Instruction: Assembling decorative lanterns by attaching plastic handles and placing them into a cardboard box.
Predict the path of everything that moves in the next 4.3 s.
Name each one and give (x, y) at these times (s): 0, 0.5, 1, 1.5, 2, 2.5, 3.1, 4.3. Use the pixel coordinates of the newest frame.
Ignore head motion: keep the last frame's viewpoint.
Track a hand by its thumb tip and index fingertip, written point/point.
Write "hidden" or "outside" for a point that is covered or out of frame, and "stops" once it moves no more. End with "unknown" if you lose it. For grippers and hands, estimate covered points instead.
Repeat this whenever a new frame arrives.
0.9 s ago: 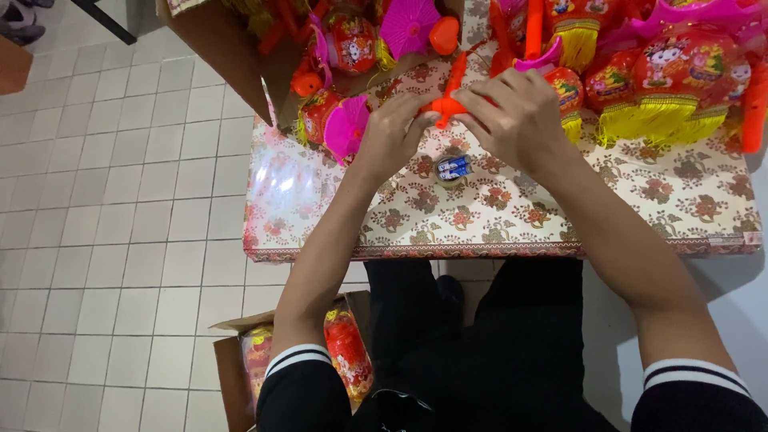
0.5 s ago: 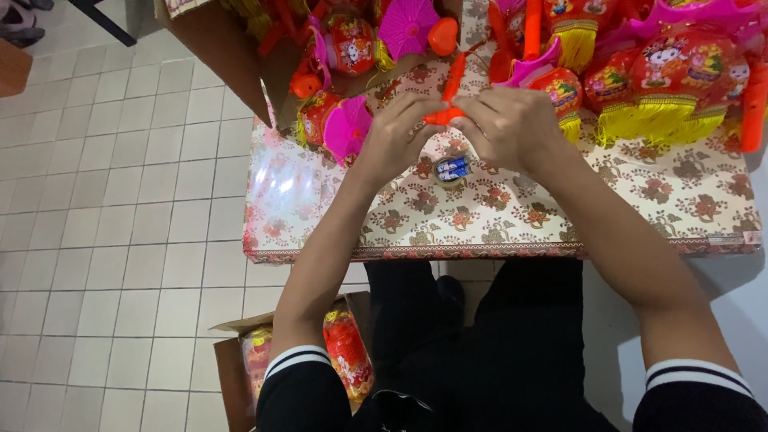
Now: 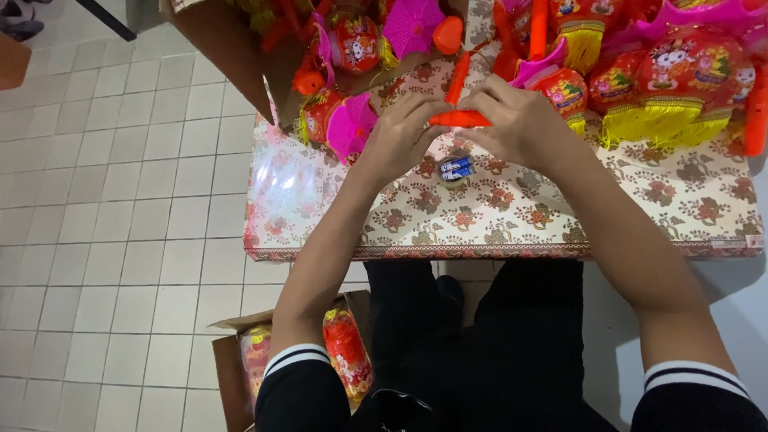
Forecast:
orange plastic lantern handle: (460, 119) (462, 116) (455, 110) (457, 109) (458, 106) (461, 108) (490, 52) hidden
small red lantern with pink roof and yellow tassel: (337, 122) (337, 122) (337, 122) (337, 122) (337, 122) (337, 122) (394, 100) (401, 84)
left hand: (446, 125)/(448, 108) (446, 122)/(448, 103) (439, 116)/(445, 99) (439, 114)/(446, 99) (440, 113)/(443, 93) (437, 103)/(447, 94) (426, 144)/(375, 44) (383, 93)/(407, 70)
right hand: (458, 137)/(466, 105) (461, 127)/(469, 103) (470, 108)/(467, 87) (464, 115)/(464, 91) (454, 119)/(468, 91) (472, 92)/(472, 115) (502, 64)/(491, 62) (448, 127)/(460, 85)

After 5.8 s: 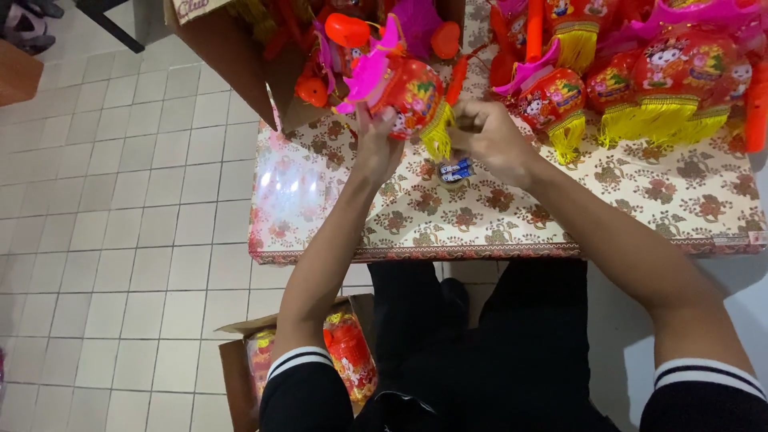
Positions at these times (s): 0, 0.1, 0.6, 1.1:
left hand: (394, 116)/(378, 88) (377, 103)/(372, 76) (382, 108)/(383, 79) (404, 116)/(389, 82)
right hand: (443, 133)/(447, 126) (437, 144)/(438, 143) (438, 147)/(434, 159) (442, 141)/(426, 152)

